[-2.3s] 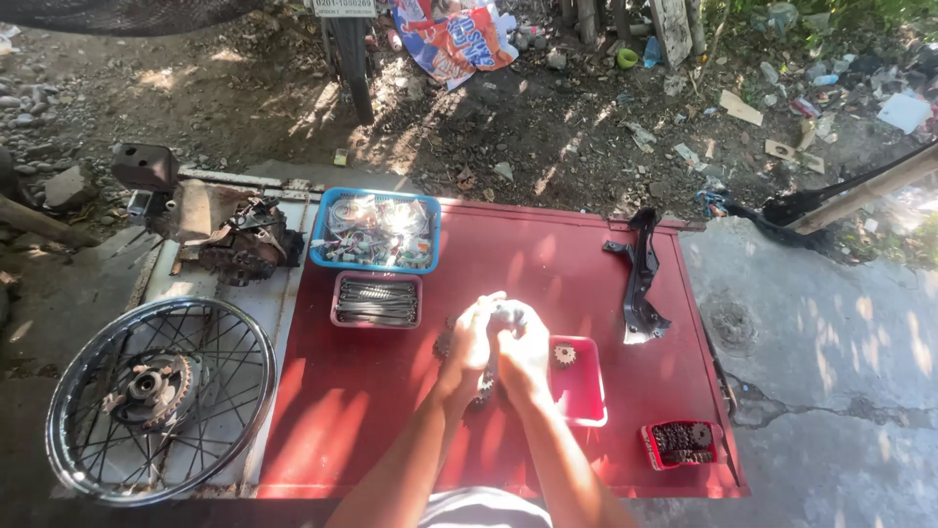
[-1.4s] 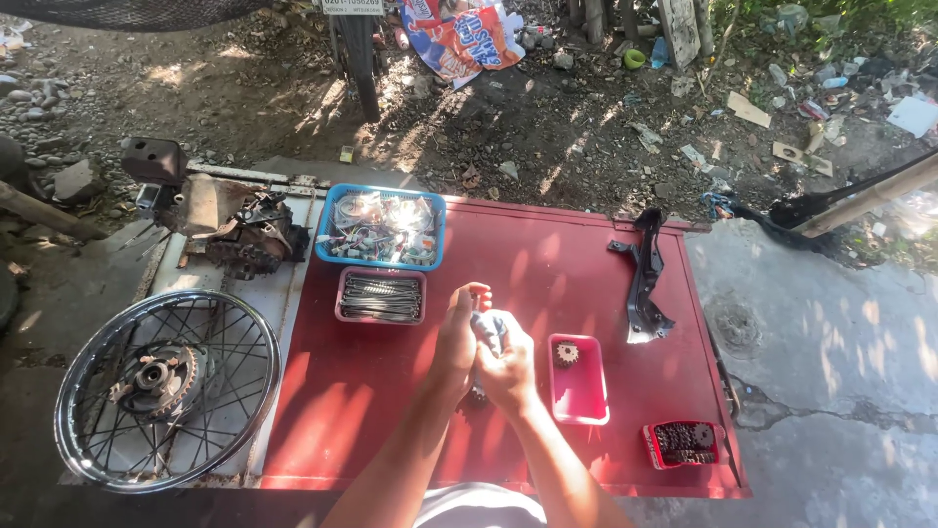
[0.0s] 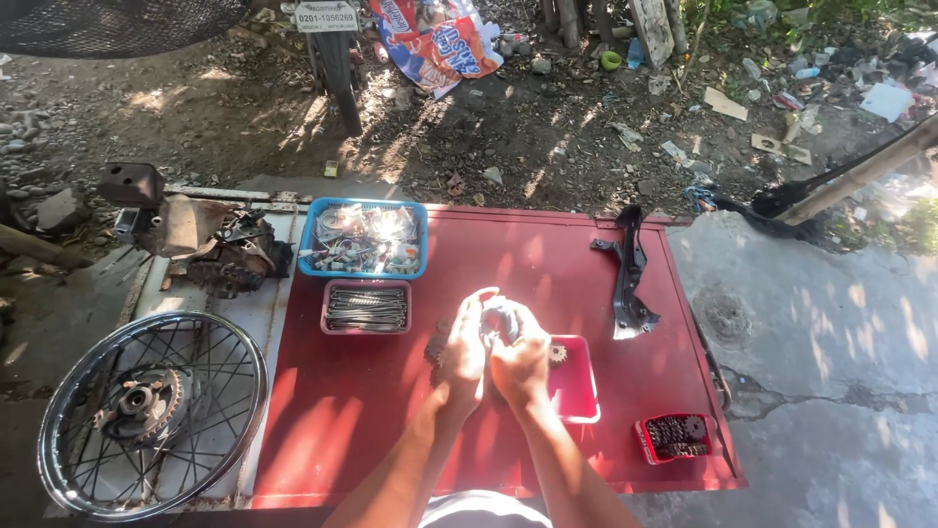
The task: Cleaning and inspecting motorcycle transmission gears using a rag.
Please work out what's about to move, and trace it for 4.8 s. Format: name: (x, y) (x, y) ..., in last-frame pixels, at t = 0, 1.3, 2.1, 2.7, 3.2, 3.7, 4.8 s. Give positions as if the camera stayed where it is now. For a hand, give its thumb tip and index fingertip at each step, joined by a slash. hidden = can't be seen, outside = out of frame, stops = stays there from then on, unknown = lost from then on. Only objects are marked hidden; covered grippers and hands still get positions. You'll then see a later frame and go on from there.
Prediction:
blue-grey rag: (500, 320) (510, 310) (500, 308) (498, 317) (508, 303) (507, 312) (515, 306)
left hand: (434, 368)/(462, 335) (467, 295)/(492, 291) (477, 300)/(490, 290) (485, 300)/(493, 284) (483, 305)/(496, 296) (483, 296)/(499, 285) (492, 286)/(504, 275)
right hand: (494, 331)/(493, 311) (500, 316)/(496, 306) (491, 323)/(491, 302) (490, 326)/(484, 308) (504, 311)/(497, 294) (498, 323)/(490, 304) (506, 314)/(504, 297)

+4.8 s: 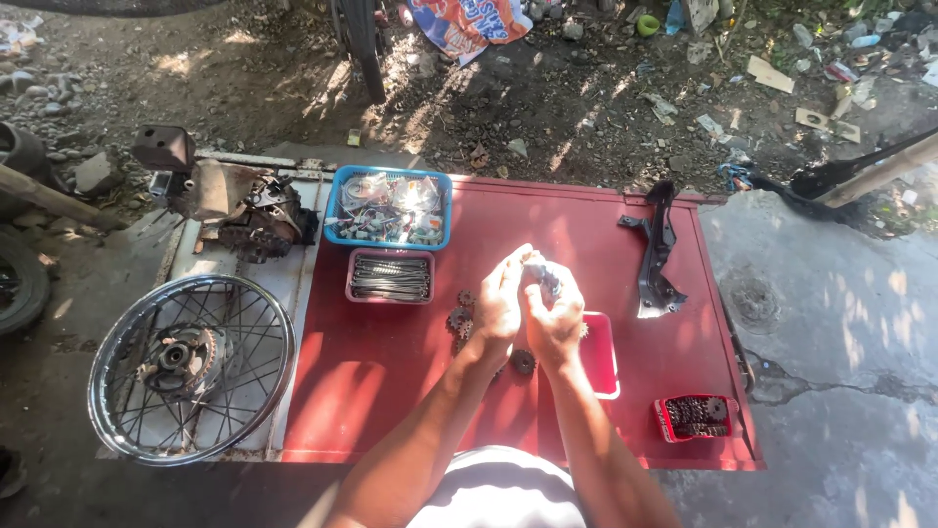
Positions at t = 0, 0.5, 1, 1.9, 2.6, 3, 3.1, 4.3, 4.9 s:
blue-grey rag: (542, 280) (544, 274) (543, 278) (534, 291) (542, 281) (531, 285) (515, 291) (551, 278) (566, 282)
small bronze-coloured sprocket gear: hidden hidden hidden hidden hidden hidden (503, 265) (522, 276) (532, 278)
left hand: (519, 259)/(531, 248) (517, 262)/(533, 250) (506, 256)/(528, 246) (493, 253)/(520, 245) (510, 248)/(537, 246) (505, 242)/(534, 242) (507, 238)/(530, 242) (510, 252)/(539, 242) (527, 238)/(556, 242)
right hand: (533, 288)/(531, 271) (535, 283)/(536, 264) (531, 286)/(530, 267) (520, 296)/(517, 281) (532, 294)/(530, 275) (532, 293)/(524, 274) (527, 294)/(519, 275) (540, 279)/(541, 272) (547, 277)/(553, 269)

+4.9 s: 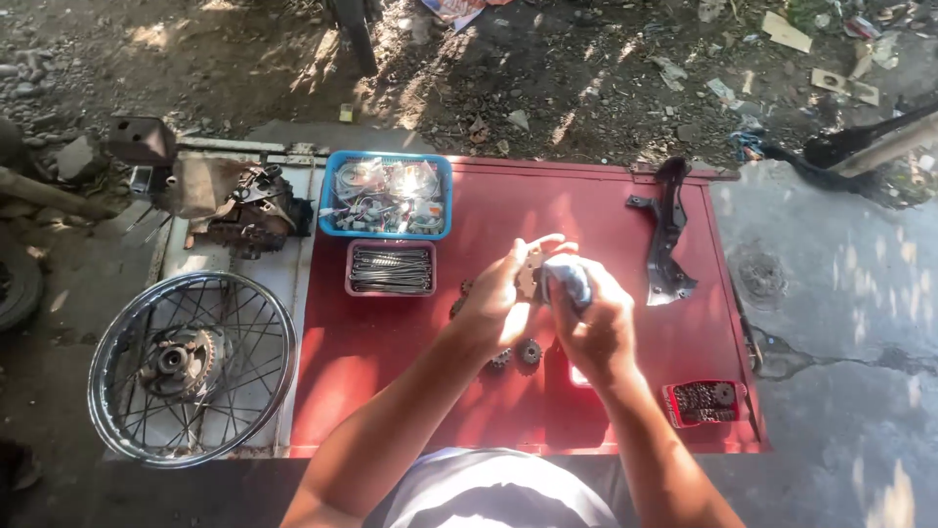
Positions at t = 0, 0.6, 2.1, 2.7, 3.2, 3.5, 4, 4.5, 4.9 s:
blue-grey rag: (567, 280) (567, 285) (572, 294) (582, 292) (574, 303) (560, 309) (559, 280) (557, 306) (581, 293)
small bronze-coloured sprocket gear: (531, 274) (522, 278) (527, 277) (543, 272) (533, 289) (520, 292) (532, 298) hidden hidden
left hand: (524, 232)/(555, 234) (495, 249)/(521, 234) (530, 296)/(526, 261) (539, 279)/(540, 256) (514, 307)/(525, 284) (494, 266)/(528, 270) (520, 295)/(540, 281) (537, 296)/(532, 266) (551, 276)/(548, 259)
right hand: (547, 276)/(553, 266) (544, 283)/(553, 266) (551, 291)/(561, 283) (576, 284)/(574, 281) (565, 296)/(564, 297) (547, 306)/(555, 290) (549, 293)/(557, 276) (542, 309)/(540, 302) (561, 299)/(559, 290)

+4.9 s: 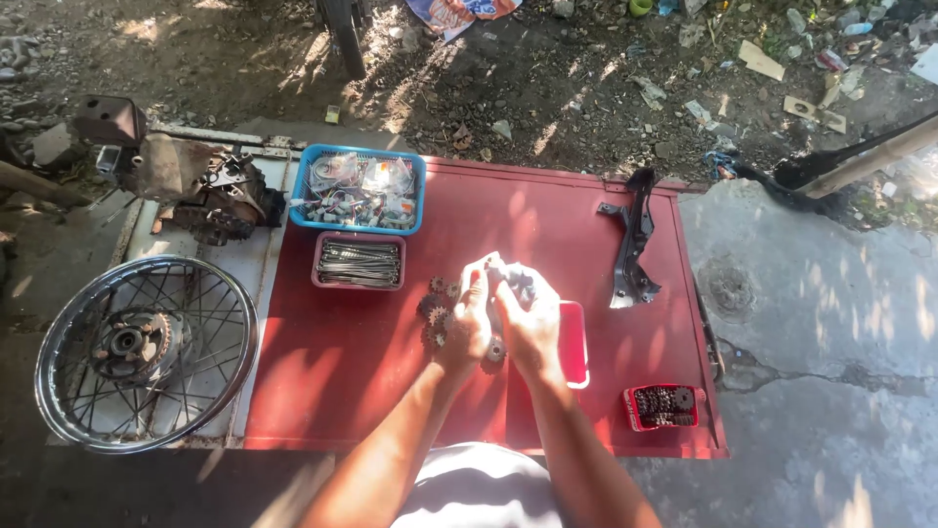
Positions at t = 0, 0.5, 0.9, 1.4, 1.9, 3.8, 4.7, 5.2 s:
blue-grey rag: (513, 286) (531, 295) (543, 303) (495, 321) (456, 308) (456, 300) (442, 302) (467, 294)
small bronze-coloured sprocket gear: hidden hidden (492, 288) hidden hidden hidden (423, 270) (431, 286)
left hand: (485, 267)/(490, 254) (492, 284)/(497, 269) (493, 286)/(503, 283) (478, 266)/(501, 277) (414, 243)/(459, 252) (443, 267)/(469, 247) (410, 232)/(443, 225) (422, 252)/(459, 264)
right hand: (494, 290)/(492, 282) (511, 294)/(513, 282) (527, 302)/(530, 288) (471, 320)/(471, 307) (438, 302)/(438, 304) (450, 289)/(445, 291) (433, 294)/(437, 288) (454, 305)/(457, 289)

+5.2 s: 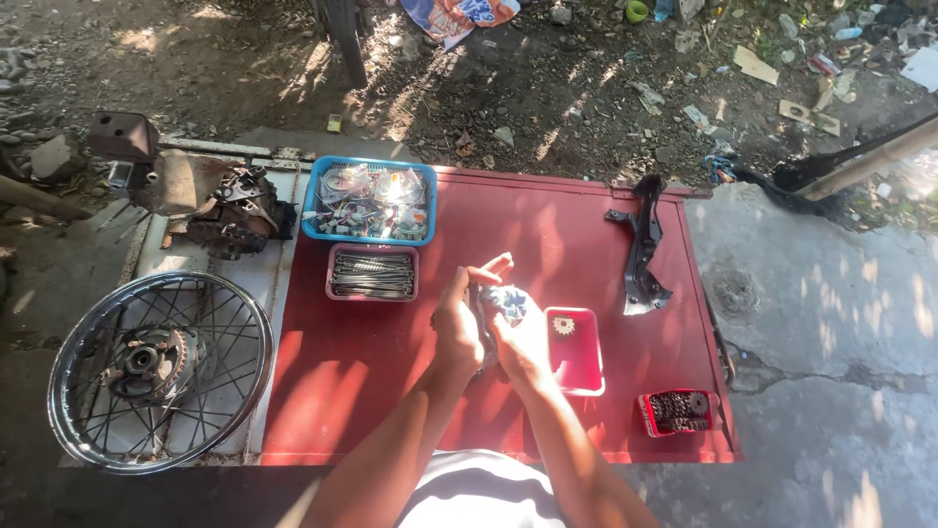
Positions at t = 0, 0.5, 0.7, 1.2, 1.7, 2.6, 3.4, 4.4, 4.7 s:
blue-grey rag: (504, 305) (493, 313) (521, 301) (515, 287) (489, 278) (440, 304) (436, 312) (478, 350) (511, 355)
left hand: (465, 266)/(504, 277) (460, 261)/(496, 264) (482, 266)/(500, 272) (493, 285)/(499, 263) (471, 265)/(489, 249) (414, 273)/(434, 251) (416, 274)/(443, 260) (484, 301)/(493, 313) (503, 307)/(519, 292)
right hand: (492, 317)/(494, 300) (482, 319)/(485, 301) (517, 303)/(512, 290) (508, 299)/(505, 277) (480, 309)/(475, 285) (426, 312)/(426, 304) (424, 313)/(423, 307) (463, 349)/(465, 342) (500, 333)/(504, 341)

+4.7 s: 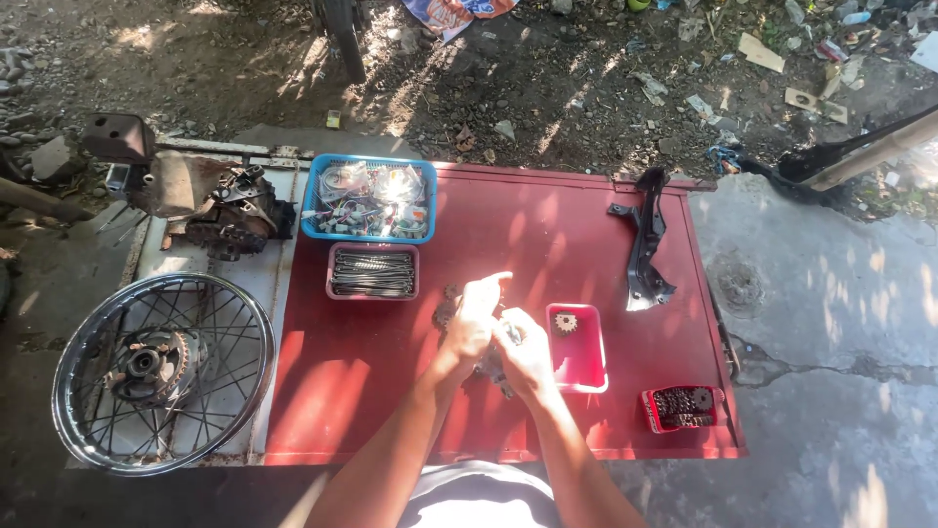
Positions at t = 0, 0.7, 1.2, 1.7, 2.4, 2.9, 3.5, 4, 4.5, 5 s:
blue-grey rag: (501, 346) (535, 347) (557, 323) (558, 312) (544, 311) (533, 316) (541, 318) (546, 316) (550, 324) (484, 333)
small bronze-coloured sprocket gear: hidden (544, 303) (561, 283) (561, 273) (552, 271) (546, 273) (548, 272) (551, 280) stops
left hand: (491, 298)/(508, 282) (520, 312)/(527, 298) (539, 295)/(545, 285) (547, 294)/(546, 287) (535, 288)/(527, 287) (531, 293)/(525, 290) (537, 297)/(525, 287) (543, 306)/(528, 294) (517, 314)/(522, 310) (466, 335)/(471, 341)
right hand: (491, 324)/(495, 332) (542, 325)/(544, 313) (558, 306)/(563, 299) (560, 297)/(564, 294) (550, 303)/(554, 290) (540, 315)/(546, 295) (546, 312)/(551, 293) (548, 314)/(559, 296) (566, 315)/(566, 310) (484, 329)/(486, 326)

